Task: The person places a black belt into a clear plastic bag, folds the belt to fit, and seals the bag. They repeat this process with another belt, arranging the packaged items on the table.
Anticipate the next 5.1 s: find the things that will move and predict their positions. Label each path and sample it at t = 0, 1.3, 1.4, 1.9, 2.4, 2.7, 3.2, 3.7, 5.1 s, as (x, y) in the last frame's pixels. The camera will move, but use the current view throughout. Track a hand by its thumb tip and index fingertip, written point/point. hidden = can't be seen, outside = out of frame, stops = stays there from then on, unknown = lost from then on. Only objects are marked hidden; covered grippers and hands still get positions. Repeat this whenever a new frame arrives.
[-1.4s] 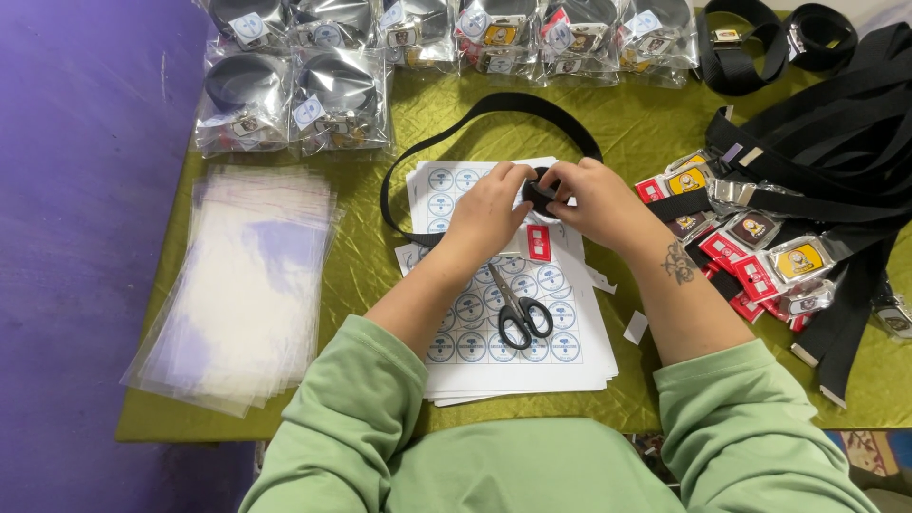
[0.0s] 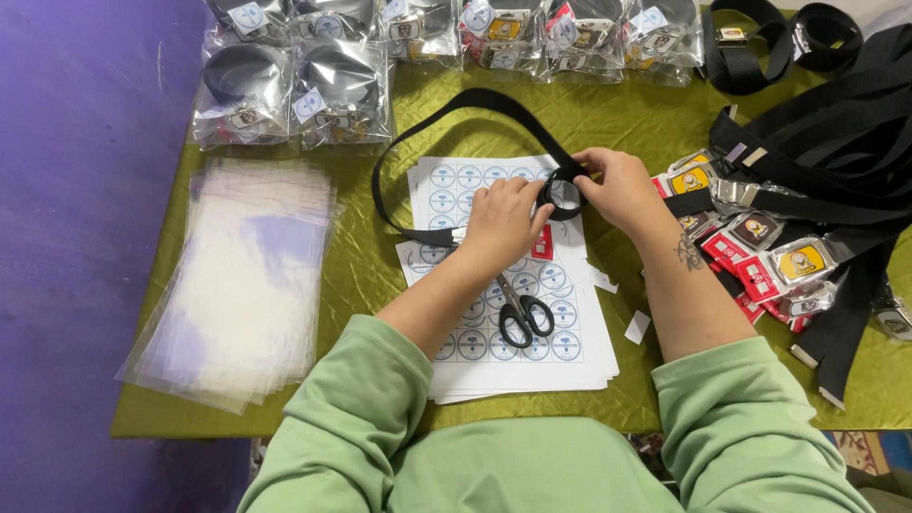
black belt with yellow buckle and red tag: (556, 188) (557, 179) (556, 176) (549, 160) (561, 176) (564, 178) (563, 172) (556, 184) (530, 175)
left hand: (549, 204)/(540, 184) (431, 168)/(440, 158) (427, 166)/(439, 156) (436, 166)/(457, 156) (448, 175)/(463, 168) (450, 177)/(465, 167) (452, 177)/(467, 164) (444, 185)/(462, 169) (508, 207)/(506, 200)
right hand: (577, 181)/(573, 159) (582, 174)/(580, 170) (585, 175)/(578, 172) (573, 183)/(576, 176) (571, 172)/(561, 169) (583, 179)/(570, 165) (585, 155)/(580, 145) (583, 171)/(578, 167) (553, 181)/(545, 175)

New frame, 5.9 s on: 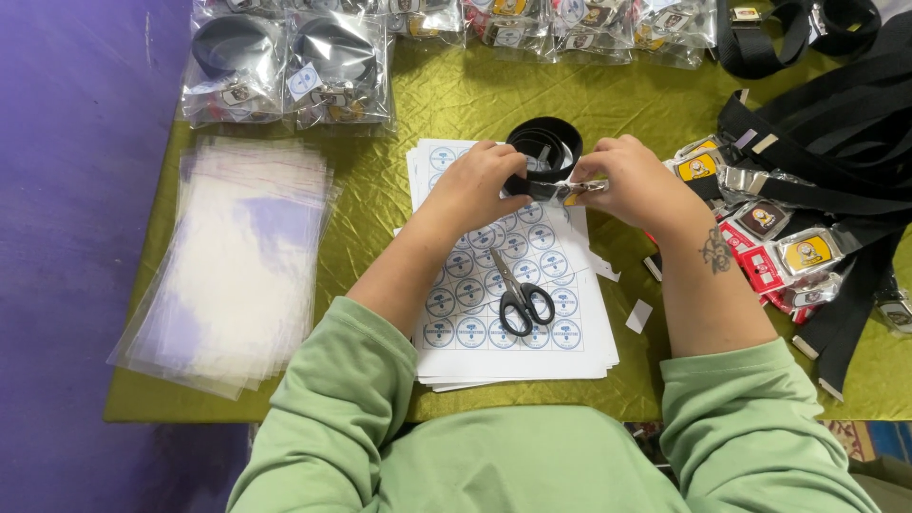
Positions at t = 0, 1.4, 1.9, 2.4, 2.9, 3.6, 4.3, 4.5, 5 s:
black belt with yellow buckle and red tag: (546, 161) (541, 130) (544, 142) (543, 141) (553, 148) (558, 153) (554, 165) (559, 160) (566, 147)
left hand: (523, 202)/(520, 183) (496, 169)/(514, 117) (500, 179)/(517, 143) (495, 171)/(506, 143) (483, 160)/(491, 150) (508, 184)/(517, 169) (505, 185)/(523, 140) (513, 195)/(521, 135) (518, 175)/(532, 155)
right hand: (577, 203)/(581, 184) (558, 142)/(554, 141) (587, 159)/(590, 111) (551, 184)/(544, 155) (576, 189)/(568, 173) (586, 163)/(590, 127) (588, 150)/(576, 121) (602, 149)/(605, 124) (606, 146)/(597, 118)

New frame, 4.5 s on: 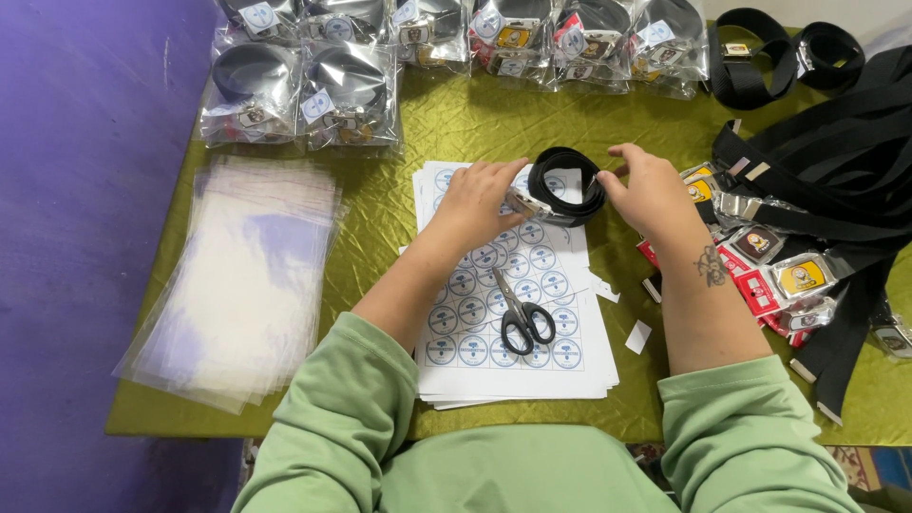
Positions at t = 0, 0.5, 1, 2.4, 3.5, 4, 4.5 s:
black belt with yellow buckle and red tag: (561, 187) (568, 175) (543, 198) (553, 200) (546, 196) (552, 194) (560, 192)
clear plastic bag: hidden hidden hidden hidden (255, 266) (317, 226) (411, 253)
left hand: (516, 219)/(525, 162) (521, 201)/(535, 182) (497, 207)/(504, 176) (410, 275)/(381, 238) (297, 228)/(249, 219) (346, 217)/(318, 174) (509, 241)/(491, 180)
right hand: (603, 178)/(606, 154) (606, 175)/(598, 148) (575, 182)/(568, 157) (543, 238)/(548, 212) (541, 230)/(552, 213) (549, 228)/(560, 211) (559, 226)/(571, 215)

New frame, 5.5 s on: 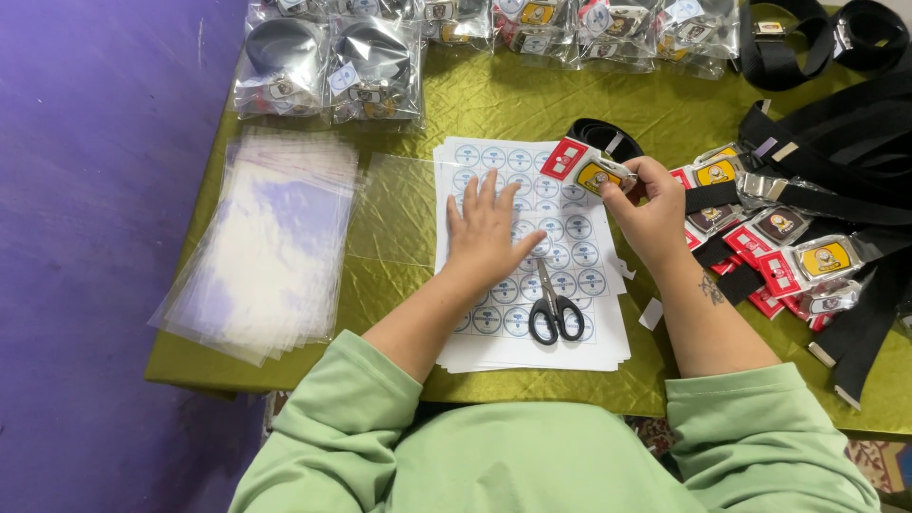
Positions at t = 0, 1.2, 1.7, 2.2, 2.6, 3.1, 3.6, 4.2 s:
black belt with yellow buckle and red tag: (598, 158) (607, 152) (634, 143) (597, 153) (594, 155) (553, 193) (556, 200) (608, 163)
clear plastic bag: (439, 211) (439, 206) (549, 145) (487, 151) (489, 153) (489, 154) (488, 156) (503, 146)
left hand: (542, 232)/(517, 186) (494, 224)/(506, 200) (546, 234)/(565, 236) (504, 191)/(505, 176) (491, 196)/(506, 187) (517, 214)/(506, 180) (498, 205)/(507, 184) (500, 212)/(521, 188)
right hand: (603, 186)/(612, 182) (606, 183)/(620, 176) (639, 164)/(644, 169) (588, 189)/(604, 181) (587, 193)/(601, 185) (559, 229)/(564, 209) (564, 230)/(571, 210) (637, 182)/(609, 158)

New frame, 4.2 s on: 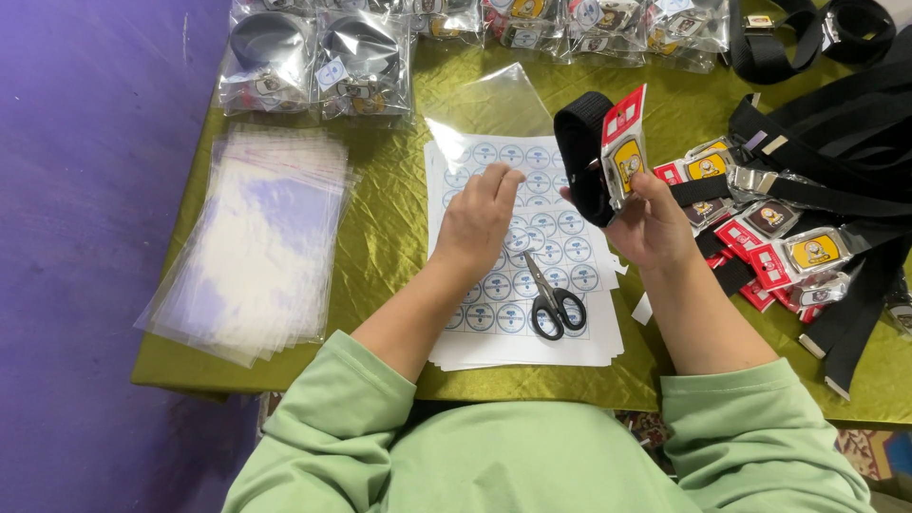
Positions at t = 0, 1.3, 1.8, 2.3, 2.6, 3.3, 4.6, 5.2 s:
black belt with yellow buckle and red tag: (601, 154) (542, 205) (548, 214) (547, 214) (547, 206) (539, 203) (554, 203) (549, 208)
clear plastic bag: (496, 138) (489, 131) (495, 143) (494, 131) (499, 133) (493, 133) (487, 126) (481, 120)
left hand: (494, 206)/(515, 181) (496, 199)/(503, 155) (505, 183)/(506, 164) (508, 187)/(517, 168) (517, 184)/(525, 171) (505, 181)/(507, 175) (498, 167)/(497, 140) (497, 168)/(485, 125)
right hand: (630, 173)/(602, 150) (541, 213)/(554, 219) (548, 214)/(563, 227) (544, 211)/(557, 226) (539, 223)/(558, 221) (536, 223)/(558, 216) (556, 221)/(579, 222) (548, 216)/(565, 221)

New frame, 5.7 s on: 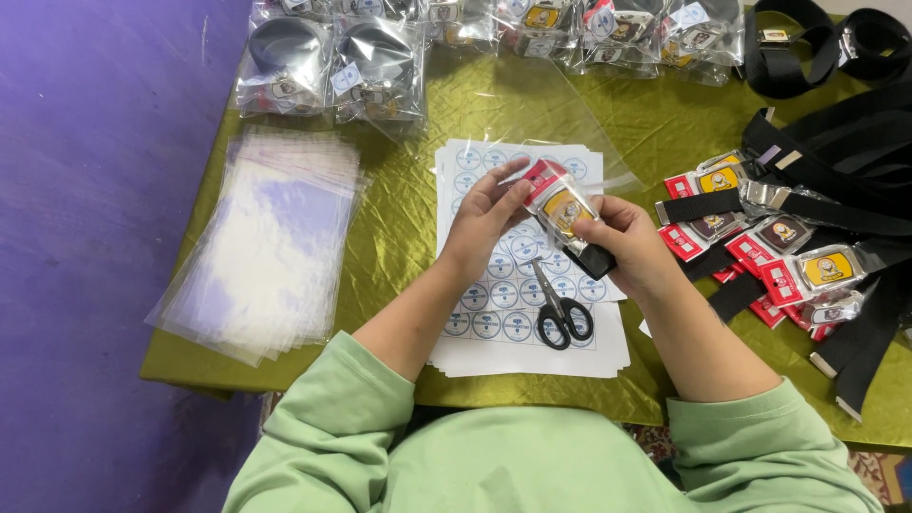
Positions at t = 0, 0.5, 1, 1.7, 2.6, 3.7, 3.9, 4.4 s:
black belt with yellow buckle and red tag: (567, 215) (552, 209) (551, 202) (557, 192) (542, 207) (542, 193) (541, 192) (540, 184)
clear plastic bag: (520, 131) (517, 132) (521, 134) (516, 140) (496, 146) (519, 147) (529, 161) (521, 142)
left hand: (529, 184)/(528, 160) (566, 197)/(542, 180) (563, 211)/(526, 185) (557, 218)/(555, 215) (533, 184)/(520, 156) (540, 195)/(542, 182) (542, 204)/(546, 196) (534, 198)/(533, 178)
right hand: (561, 225)/(577, 227) (559, 219)/(568, 223) (556, 223)/(573, 225) (558, 219)/(579, 213) (551, 235)/(562, 222) (546, 234)/(558, 212) (539, 241)/(552, 213) (553, 236)/(549, 210)

